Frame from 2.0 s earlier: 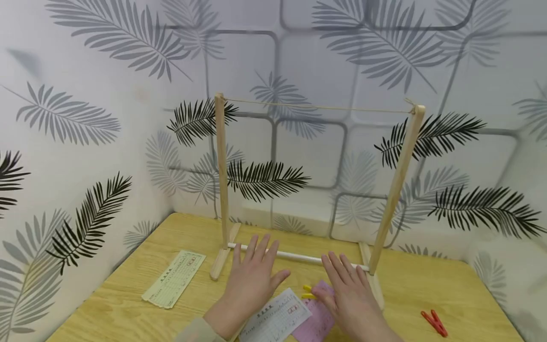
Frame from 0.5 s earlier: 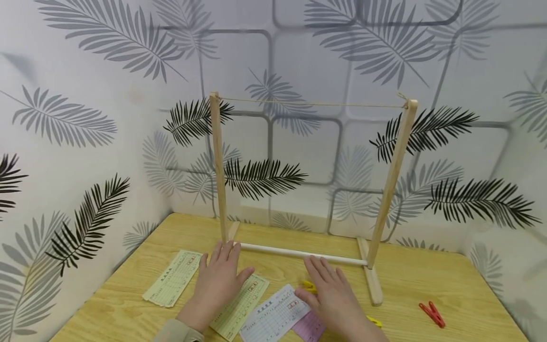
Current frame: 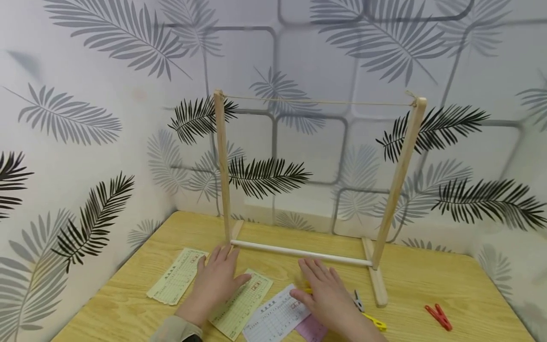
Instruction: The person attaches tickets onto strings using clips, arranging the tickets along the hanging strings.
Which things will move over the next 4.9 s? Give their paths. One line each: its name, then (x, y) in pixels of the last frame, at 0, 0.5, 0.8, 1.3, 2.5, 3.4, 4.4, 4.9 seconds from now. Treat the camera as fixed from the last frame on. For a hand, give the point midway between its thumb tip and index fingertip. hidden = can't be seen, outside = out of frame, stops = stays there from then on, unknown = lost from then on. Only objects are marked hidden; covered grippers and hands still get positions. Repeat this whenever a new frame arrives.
pale yellow paper ticket: (242, 304) (242, 304) (242, 304) (242, 304) (244, 298) (245, 297) (244, 284) (243, 276)
left hand: (248, 255) (250, 263) (251, 270) (252, 272) (254, 269) (250, 275) (250, 265) (249, 252)

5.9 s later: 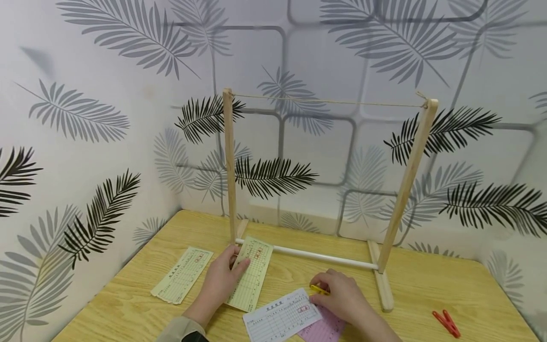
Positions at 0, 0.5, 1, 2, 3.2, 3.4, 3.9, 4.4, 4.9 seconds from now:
pale yellow paper ticket: (250, 275) (248, 275) (249, 275) (246, 273) (247, 251) (248, 248) (247, 222) (250, 198) (250, 181)
yellow plastic clip: (319, 289) (319, 286) (315, 292) (312, 290) (314, 246) (312, 228) (304, 185) (290, 144) (280, 110)
left hand: (252, 251) (251, 252) (251, 252) (248, 247) (244, 233) (245, 226) (239, 203) (237, 178) (238, 163)
right hand: (307, 282) (309, 279) (315, 283) (314, 280) (314, 234) (311, 218) (303, 179) (290, 139) (280, 109)

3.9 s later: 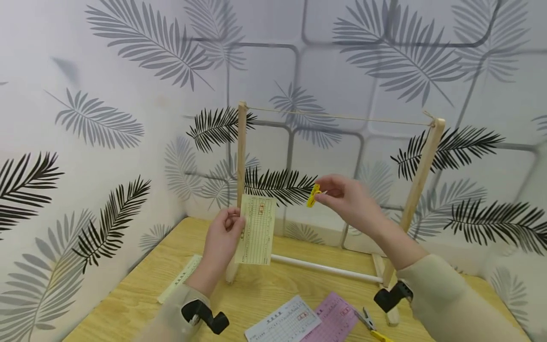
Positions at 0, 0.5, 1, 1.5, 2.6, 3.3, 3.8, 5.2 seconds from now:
pale yellow paper ticket: (256, 230) (260, 206) (260, 190) (259, 174) (265, 158) stops
yellow plastic clip: (314, 196) (302, 155) (294, 123) (286, 101) (268, 98) (268, 104) (268, 108) (267, 110)
left hand: (248, 211) (248, 187) (249, 172) (248, 158) (250, 144) (253, 140) stops
right hand: (312, 189) (302, 150) (293, 122) (288, 101) (269, 96) (267, 102) (267, 105) (266, 107)

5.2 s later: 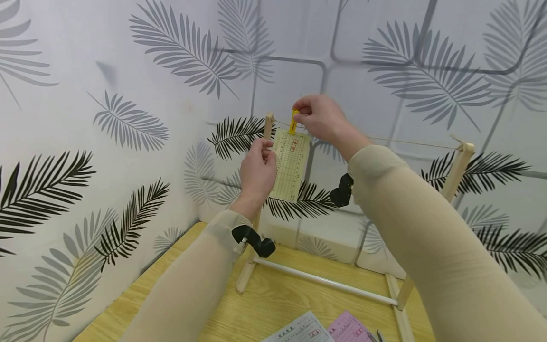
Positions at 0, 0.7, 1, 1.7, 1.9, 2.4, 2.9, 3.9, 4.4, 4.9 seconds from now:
left hand: (275, 149) (274, 148) (273, 148) (273, 152) (273, 156) (267, 163) (266, 170) (258, 186) (255, 198) (255, 213)
right hand: (293, 118) (292, 117) (291, 117) (289, 117) (289, 118) (289, 119) (292, 118) (304, 135) (315, 177) (334, 217)

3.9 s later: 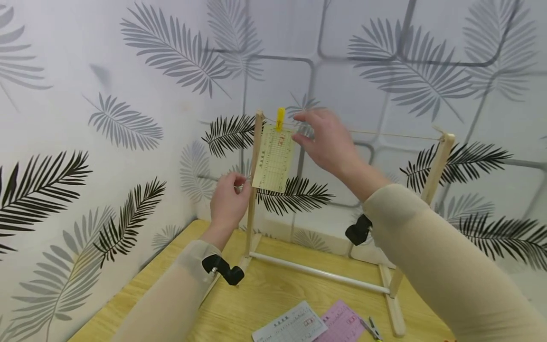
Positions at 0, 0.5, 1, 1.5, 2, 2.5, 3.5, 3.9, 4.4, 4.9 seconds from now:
left hand: (251, 182) (248, 194) (248, 208) (262, 224) (280, 242) (291, 259) (298, 278) (299, 285) (300, 290) (298, 293)
right hand: (293, 131) (304, 172) (323, 210) (343, 236) (357, 257) (367, 272) (379, 301) (381, 310) (383, 319) (386, 319)

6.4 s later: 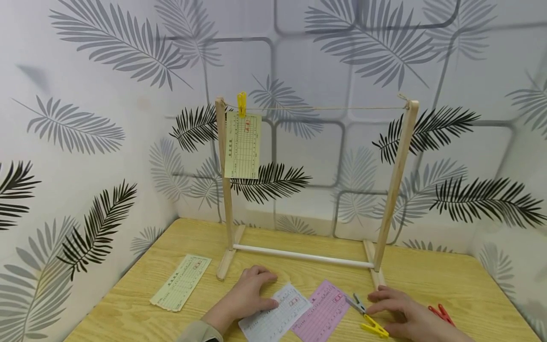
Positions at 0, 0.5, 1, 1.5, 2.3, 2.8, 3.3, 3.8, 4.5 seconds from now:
white paper ticket: (275, 314) (274, 311) (274, 309) (272, 309) (274, 306) (275, 304) (278, 302) (275, 294) (272, 289)
yellow plastic clip: (374, 327) (374, 328) (374, 329) (375, 326) (374, 326) (374, 325) (374, 325) (374, 323) (375, 302)
right hand: (371, 307) (370, 309) (372, 310) (372, 310) (373, 310) (374, 311) (374, 310) (373, 308) (371, 294)

